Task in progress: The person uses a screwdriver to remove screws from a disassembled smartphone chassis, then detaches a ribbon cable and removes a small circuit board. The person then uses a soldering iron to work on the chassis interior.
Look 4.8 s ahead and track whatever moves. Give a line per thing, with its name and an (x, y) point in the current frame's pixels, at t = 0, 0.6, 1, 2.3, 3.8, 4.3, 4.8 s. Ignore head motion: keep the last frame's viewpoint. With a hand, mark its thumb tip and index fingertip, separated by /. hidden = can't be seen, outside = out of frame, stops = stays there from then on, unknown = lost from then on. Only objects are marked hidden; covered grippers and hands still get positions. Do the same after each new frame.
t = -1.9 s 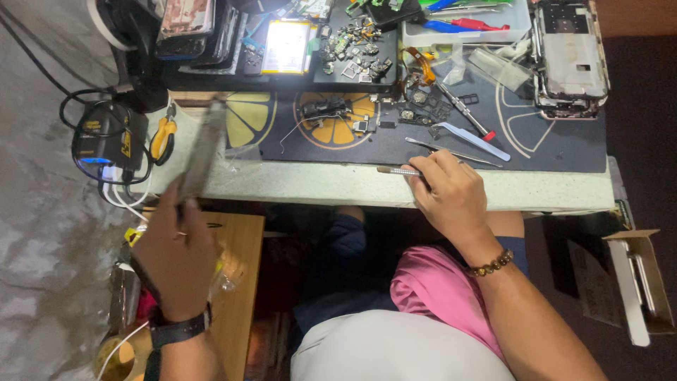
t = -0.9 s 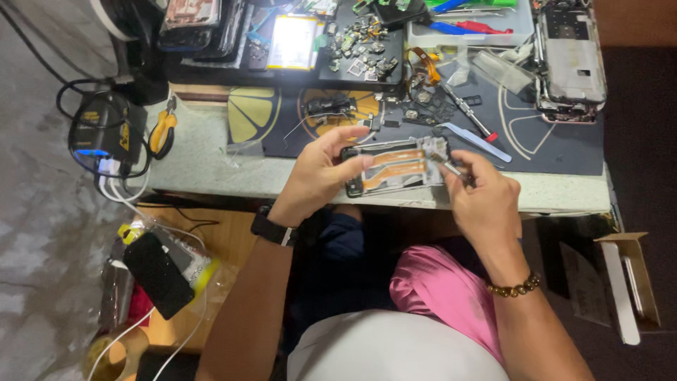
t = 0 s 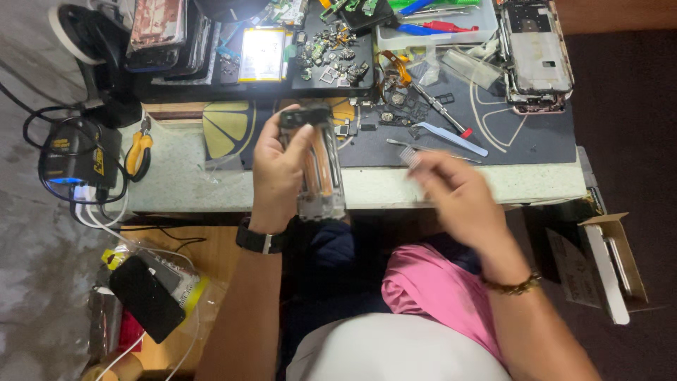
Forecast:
smartphone chassis with orange ribbon cables: (314, 164) (360, 187) (353, 178) (346, 173) stops
small silver-handled brush: (415, 160) (464, 98) (465, 106) stops
silver screwdriver with red cap: (440, 108) (440, 108) (440, 108) (480, 147) (423, 125) (399, 138) (384, 144)
left hand: (310, 128)/(303, 110) (382, 179)/(379, 144) (380, 181)/(378, 154) (370, 197)/(369, 165) (371, 197)/(370, 172) (370, 195)/(366, 150) (372, 196)/(363, 141)
right hand: (417, 175)/(409, 170) (471, 112)/(471, 106) (427, 157)/(430, 153) (479, 150)/(479, 139) (417, 140)/(433, 85) (397, 153)/(404, 98) (385, 156)/(382, 114)

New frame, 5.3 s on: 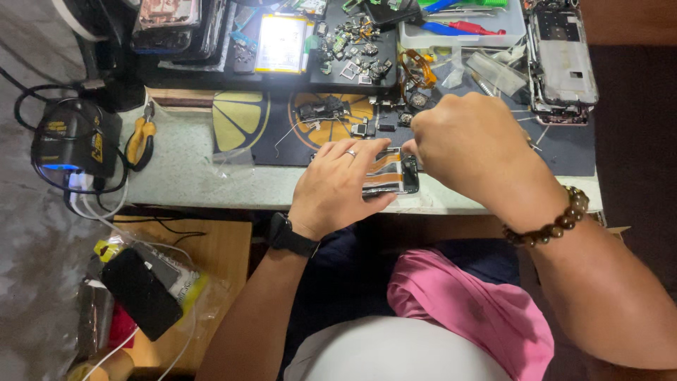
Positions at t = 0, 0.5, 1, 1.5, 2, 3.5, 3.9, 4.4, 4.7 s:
left hand: (391, 196)/(387, 141) (391, 196)/(386, 142) (390, 196)/(387, 146) (390, 196)/(391, 157) (390, 183)/(389, 170) (402, 167)/(393, 159) (393, 167)/(392, 159) stops
right hand: (406, 153)/(433, 145) (410, 151)/(444, 139) (393, 156)/(417, 145) (407, 144)/(415, 141) (397, 150)/(396, 143) (395, 150)/(401, 141) (400, 149)/(404, 138) (403, 152)/(406, 148) (403, 152)/(410, 140)

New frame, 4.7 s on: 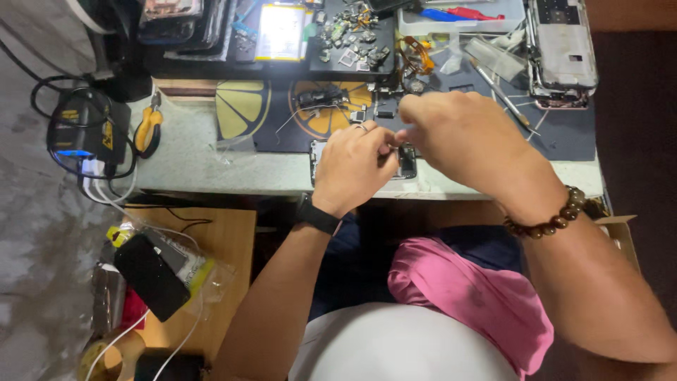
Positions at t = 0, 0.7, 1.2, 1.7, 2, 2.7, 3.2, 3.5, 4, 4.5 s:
silver screwdriver with red cap: hidden (436, 141) (462, 150) (468, 150) (466, 152) (460, 157) (461, 143) (442, 148) (436, 150) hidden
left hand: (394, 154)/(392, 146) (398, 157)/(394, 145) (402, 149)/(396, 149) (402, 153)/(394, 155) (398, 105)/(396, 105) (398, 115)/(401, 108) (401, 189)/(391, 168) (400, 189)/(391, 163) (401, 188)/(391, 162) (400, 188)/(390, 167)
right hand: (403, 138)/(411, 126) (446, 150)/(439, 139) (458, 148)/(468, 143) (470, 149)/(479, 145) (465, 152)/(476, 148) (460, 152)/(468, 150) (455, 148)/(471, 133) (436, 149)/(449, 133) (430, 152)/(439, 139) (408, 156)/(437, 146)

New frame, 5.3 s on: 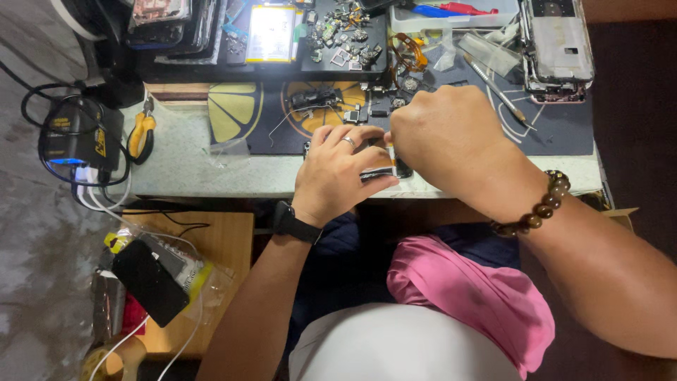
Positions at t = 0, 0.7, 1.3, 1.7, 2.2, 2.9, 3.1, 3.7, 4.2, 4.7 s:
silver screwdriver with red cap: hidden hidden hidden (405, 145) (423, 151) (440, 161) (440, 163) (435, 161) (438, 164) (439, 168)
left hand: (394, 181)/(383, 161) (394, 181)/(383, 160) (393, 183)/(385, 160) (393, 182)/(382, 161) (380, 166)/(377, 167) (384, 162)/(380, 158) (383, 163)/(378, 161) (388, 158)/(386, 142) (399, 150)/(399, 146) (408, 81)/(403, 82)
right hand: (396, 142)/(414, 138) (395, 150)/(387, 145) (391, 151)/(394, 137) (408, 147)/(399, 136) (435, 154)/(431, 145) (441, 165)/(444, 157) (438, 166)/(442, 157) (435, 166)/(439, 156) (437, 167)/(439, 159) (436, 171)/(439, 162)

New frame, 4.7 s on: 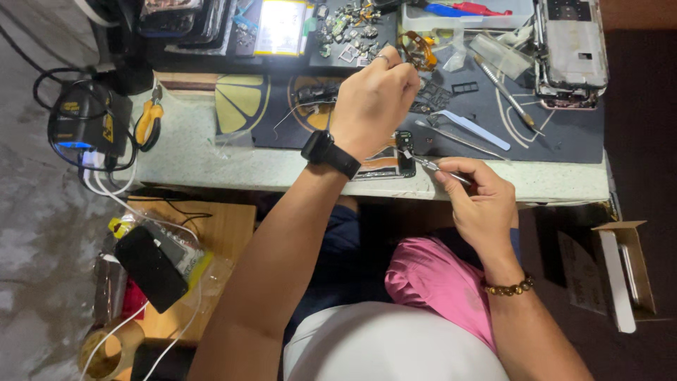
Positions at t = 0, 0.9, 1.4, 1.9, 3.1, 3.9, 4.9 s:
silver screwdriver with red cap: (443, 170) (474, 158) (445, 153) (436, 157) hidden hidden hidden
left hand: (415, 82)/(410, 83) (393, 182)/(384, 147) (391, 179)/(382, 145) (391, 180)/(381, 147) (390, 182)/(381, 150) (393, 182)/(383, 151) (398, 181)/(390, 164)
right hand: (440, 174)/(443, 164) (471, 158)/(484, 149) (435, 158)/(450, 126) (426, 160)/(435, 129) (415, 158)/(452, 151) (403, 175)/(396, 162) (412, 185)/(378, 147)

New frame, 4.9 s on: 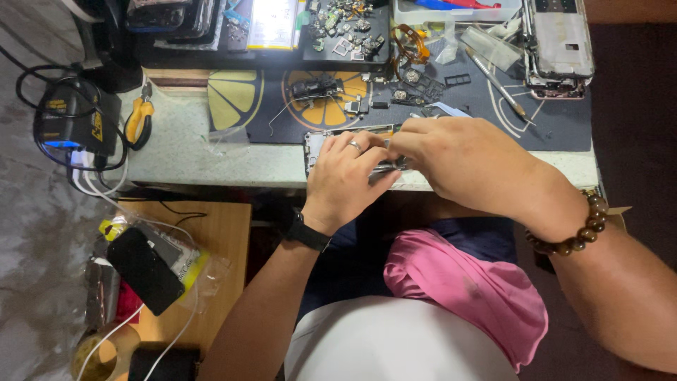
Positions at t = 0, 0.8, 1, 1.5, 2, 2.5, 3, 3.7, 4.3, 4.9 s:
silver screwdriver with red cap: hidden (421, 158) (440, 156) (456, 160) (459, 158) (470, 157) (466, 161) (442, 158) (430, 158) hidden
left hand: (397, 174)/(390, 157) (396, 177)/(390, 158) (398, 176)/(392, 156) (393, 148)/(389, 146) (413, 87)/(409, 85) (391, 155)/(385, 135) (390, 171)/(384, 141) stops
right hand: (414, 177)/(379, 139) (428, 163)/(418, 152) (445, 162)/(442, 149) (453, 162)/(461, 155) (455, 160)/(461, 154) (461, 155)/(471, 149) (457, 162)/(461, 153) (448, 167)/(446, 151) (432, 155)/(446, 146) (421, 159)/(446, 149)

